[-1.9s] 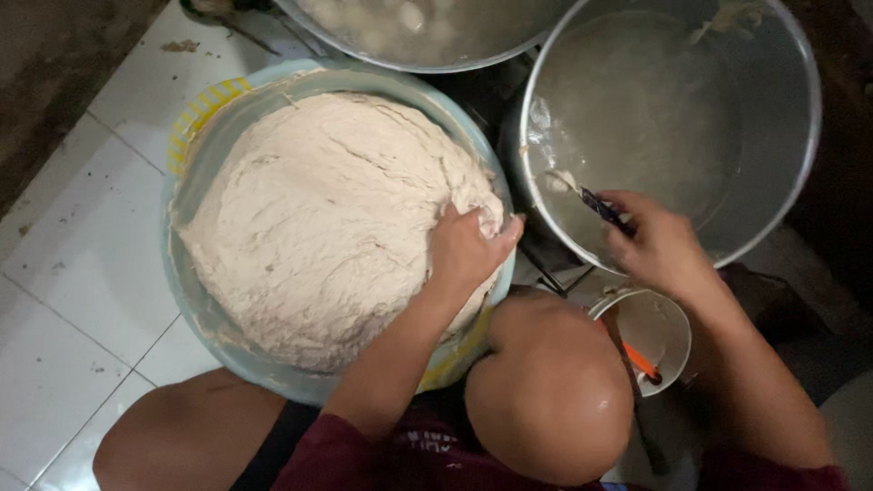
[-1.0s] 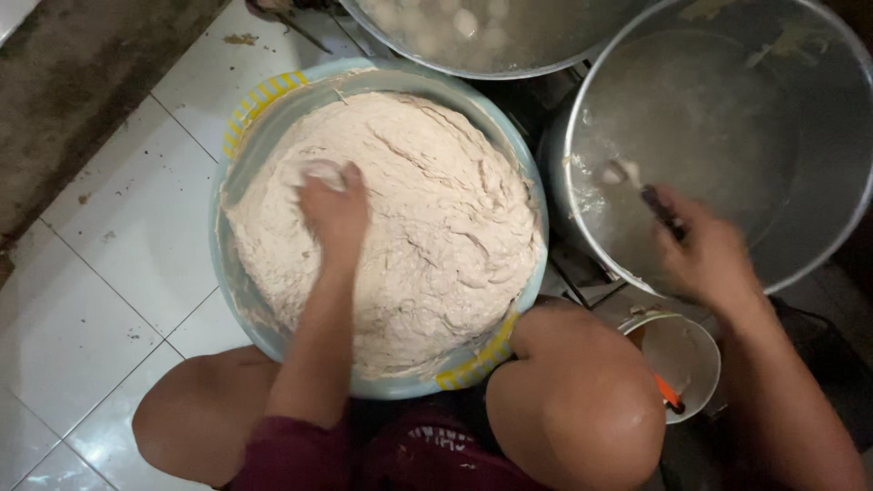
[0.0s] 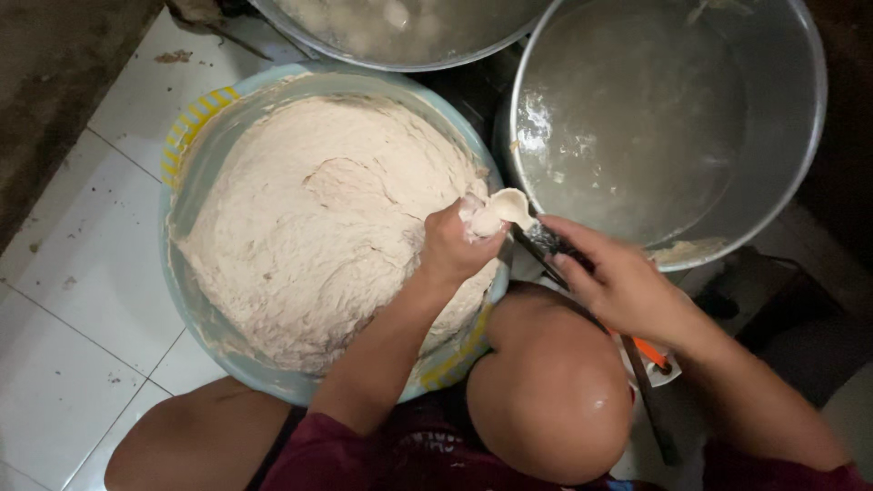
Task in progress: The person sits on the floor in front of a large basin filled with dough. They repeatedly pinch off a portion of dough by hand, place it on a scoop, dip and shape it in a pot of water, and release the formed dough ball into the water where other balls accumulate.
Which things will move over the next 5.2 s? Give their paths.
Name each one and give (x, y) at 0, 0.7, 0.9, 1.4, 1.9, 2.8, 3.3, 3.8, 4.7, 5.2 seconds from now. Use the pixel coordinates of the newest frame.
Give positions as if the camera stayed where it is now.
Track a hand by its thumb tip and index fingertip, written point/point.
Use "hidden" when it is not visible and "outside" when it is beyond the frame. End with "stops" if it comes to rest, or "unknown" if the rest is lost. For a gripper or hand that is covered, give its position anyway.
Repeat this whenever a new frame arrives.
small white scoop with black handle: (533, 229) (588, 187) (529, 231) (584, 185) (626, 167) (576, 199) (532, 234) (583, 191) (574, 188) (613, 157)
left hand: (507, 221)/(488, 208) (507, 209)/(484, 205) (509, 216)/(491, 209) (496, 238)/(463, 214) (498, 193)/(455, 182) (509, 217)/(471, 203) (516, 207)/(501, 206) (503, 200)/(493, 220) (482, 220)/(435, 191) (505, 195)/(484, 199)
right hand: (558, 261)/(544, 215) (605, 220)/(601, 185) (556, 260)/(542, 223) (605, 227)/(597, 185) (620, 200)/(638, 158) (599, 233)/(590, 189) (554, 261)/(544, 223) (604, 221)/(600, 184) (598, 219)/(584, 192) (622, 191)/(630, 163)

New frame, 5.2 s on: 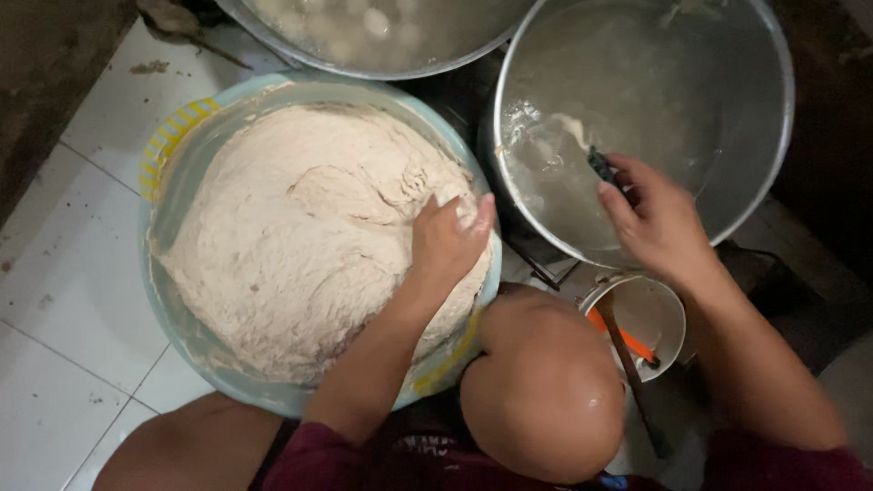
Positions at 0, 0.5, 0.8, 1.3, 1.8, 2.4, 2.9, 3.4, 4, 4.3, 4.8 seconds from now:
small white scoop with black handle: (595, 158) (523, 237) (571, 195) (520, 242) (586, 178) (539, 218) (574, 162) (532, 223) (581, 185) (528, 227) (558, 206)
left hand: (491, 198)/(471, 202) (499, 222)/(486, 204) (498, 212)/(473, 204) (505, 219)/(490, 211) (500, 212)/(480, 213) (500, 249)/(457, 234) (486, 214)/(439, 188) (503, 216)/(483, 202) (499, 208)/(476, 201) (507, 215)/(493, 201) (501, 217)/(465, 208)
right hand: (605, 191)/(612, 163) (555, 258)/(527, 245) (590, 223)/(582, 187) (551, 268)/(528, 237) (599, 210)/(599, 172) (573, 242)/(548, 217) (591, 197)/(594, 158) (559, 254)/(548, 216) (593, 213)/(588, 170) (549, 257)/(536, 209) (578, 239)/(562, 201)

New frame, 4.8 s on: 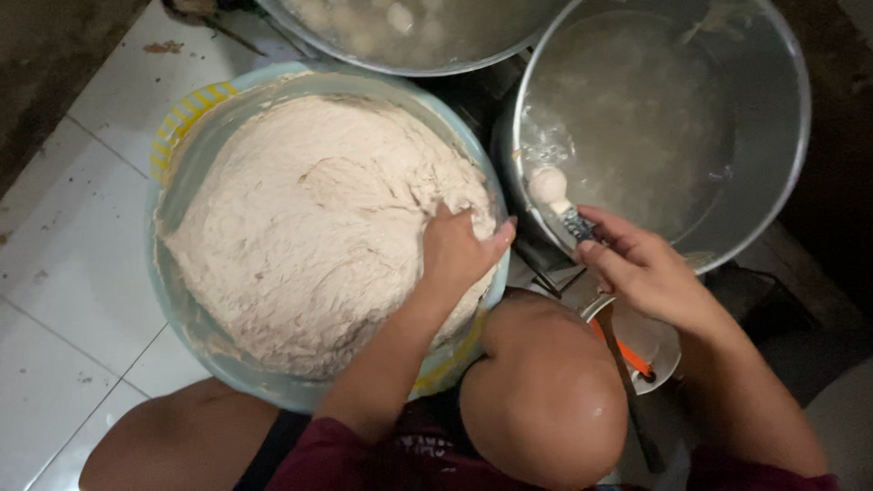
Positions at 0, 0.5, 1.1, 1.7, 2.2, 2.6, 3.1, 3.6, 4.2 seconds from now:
small white scoop with black handle: (567, 214) (527, 229) (581, 187) (576, 205) (560, 216) (572, 215) (571, 200) (424, 196) hidden
left hand: (509, 221)/(473, 209) (498, 225)/(486, 212) (492, 243)/(438, 219) (506, 209)/(484, 201) (493, 210)/(486, 220) (506, 217)/(486, 215) (487, 219)/(477, 242) (422, 263)/(405, 269) (419, 273)/(398, 274)
right hand: (585, 248)/(571, 209) (551, 264)/(541, 220) (594, 221)/(589, 180) (594, 231)/(579, 219) (588, 249)/(569, 208) (594, 247)/(584, 210) (597, 240)/(584, 195) (482, 246)/(441, 205) (217, 437)/(130, 413)

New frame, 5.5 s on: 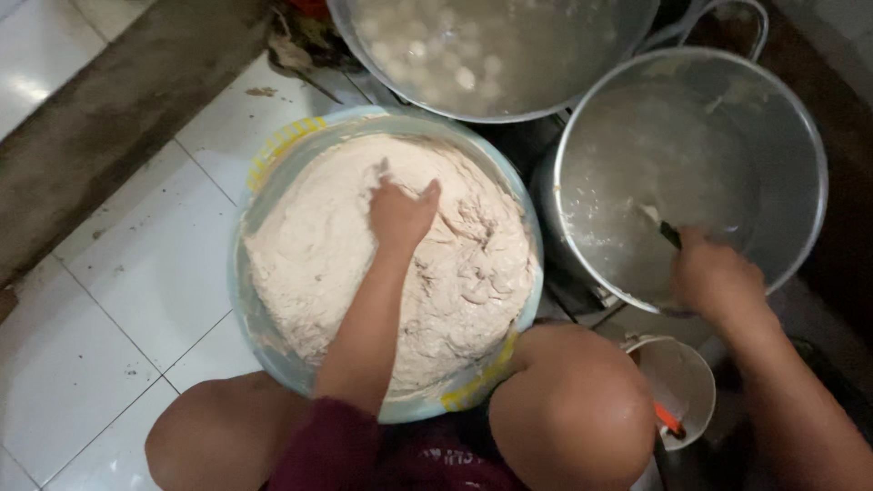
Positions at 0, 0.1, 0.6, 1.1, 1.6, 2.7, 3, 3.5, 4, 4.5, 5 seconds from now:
small white scoop with black handle: (664, 228) (657, 242) (571, 276) (587, 258) (565, 271) (553, 282) (601, 242) (641, 217) (559, 278) (623, 238) (572, 277)
left hand: (447, 170)/(381, 162) (480, 173)/(419, 173) (533, 263)/(513, 248) (526, 264)/(500, 245) (540, 265)/(522, 250) (538, 268)/(527, 253) (527, 280)/(478, 253) (536, 248)/(515, 247) (545, 263)/(534, 255) (539, 251)/(517, 249) (542, 273)/(522, 250)
right hand: (683, 254)/(687, 239) (671, 281)/(677, 253) (599, 300)/(582, 281) (609, 288)/(601, 260) (587, 299)/(578, 263) (580, 305)/(561, 282) (624, 277)/(611, 245) (648, 247)/(658, 222) (585, 309)/(566, 282) (637, 269)/(634, 233) (597, 306)/(576, 269)

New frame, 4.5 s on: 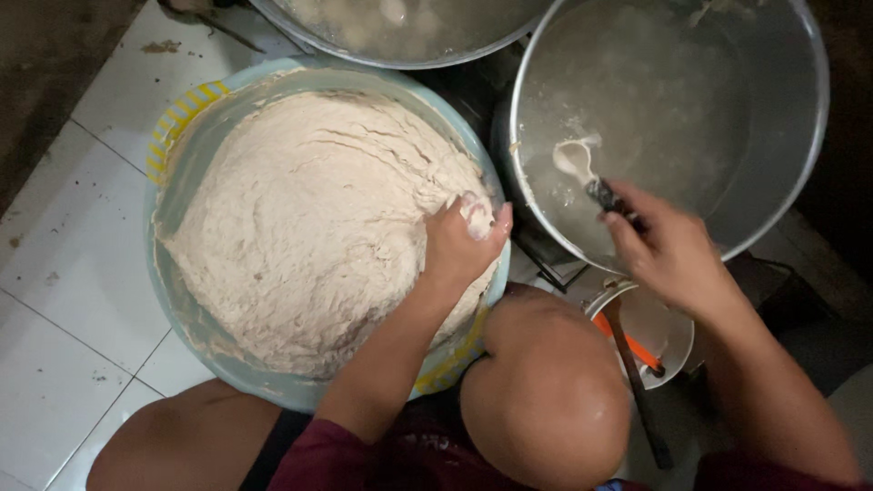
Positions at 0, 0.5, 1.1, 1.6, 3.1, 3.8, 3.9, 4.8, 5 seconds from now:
small white scoop with black handle: (596, 187) (543, 236) (536, 233) (597, 181) (538, 234) (596, 189) (565, 220) (579, 214) (528, 244)
left hand: (506, 208)/(483, 209) (512, 232)/(489, 208) (518, 222)/(497, 212) (351, 182)/(340, 202) (507, 228)/(487, 216) (506, 210)/(487, 199) (505, 217)/(485, 202) (499, 217)/(481, 212) (511, 226)/(495, 218)
right hand: (612, 221)/(608, 179) (571, 266)/(548, 226) (559, 269)/(548, 225) (615, 221)/(613, 182) (561, 265)/(549, 225) (610, 223)/(612, 184) (590, 251)/(580, 217) (600, 248)/(589, 212) (554, 276)/(540, 232)

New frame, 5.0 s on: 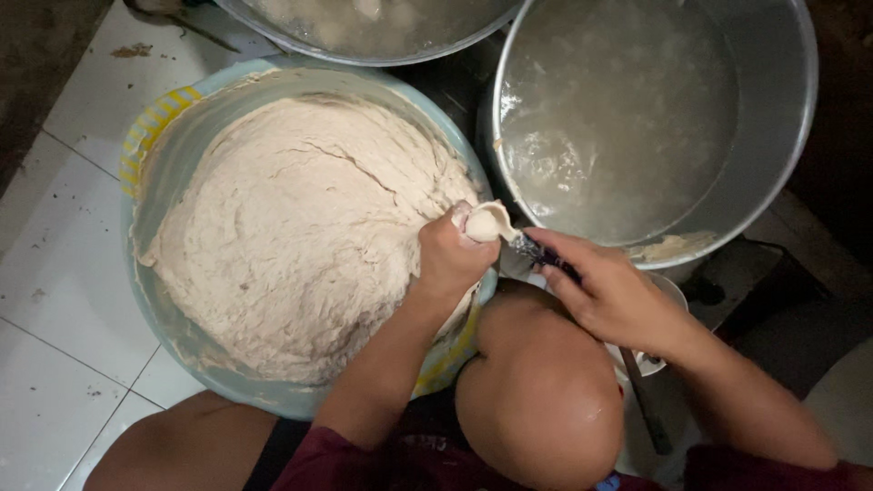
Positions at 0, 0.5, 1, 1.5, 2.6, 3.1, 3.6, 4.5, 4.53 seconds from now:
small white scoop with black handle: (518, 240) (567, 181) (608, 145) (516, 233) (521, 233) (598, 142) (515, 234) stops
left hand: (502, 222)/(485, 214) (489, 252)/(439, 213) (490, 202)/(457, 188) (502, 203)/(486, 207) (502, 221)/(481, 194) (487, 199)/(476, 202) (497, 214)/(489, 199) (500, 214)/(486, 208) (500, 215)/(485, 208)
right hand: (546, 271)/(530, 228) (591, 218)/(582, 177) (599, 192)/(626, 149) (543, 265)/(527, 220) (556, 259)/(530, 228) (613, 181)/(615, 148) (555, 266)/(532, 236) stops

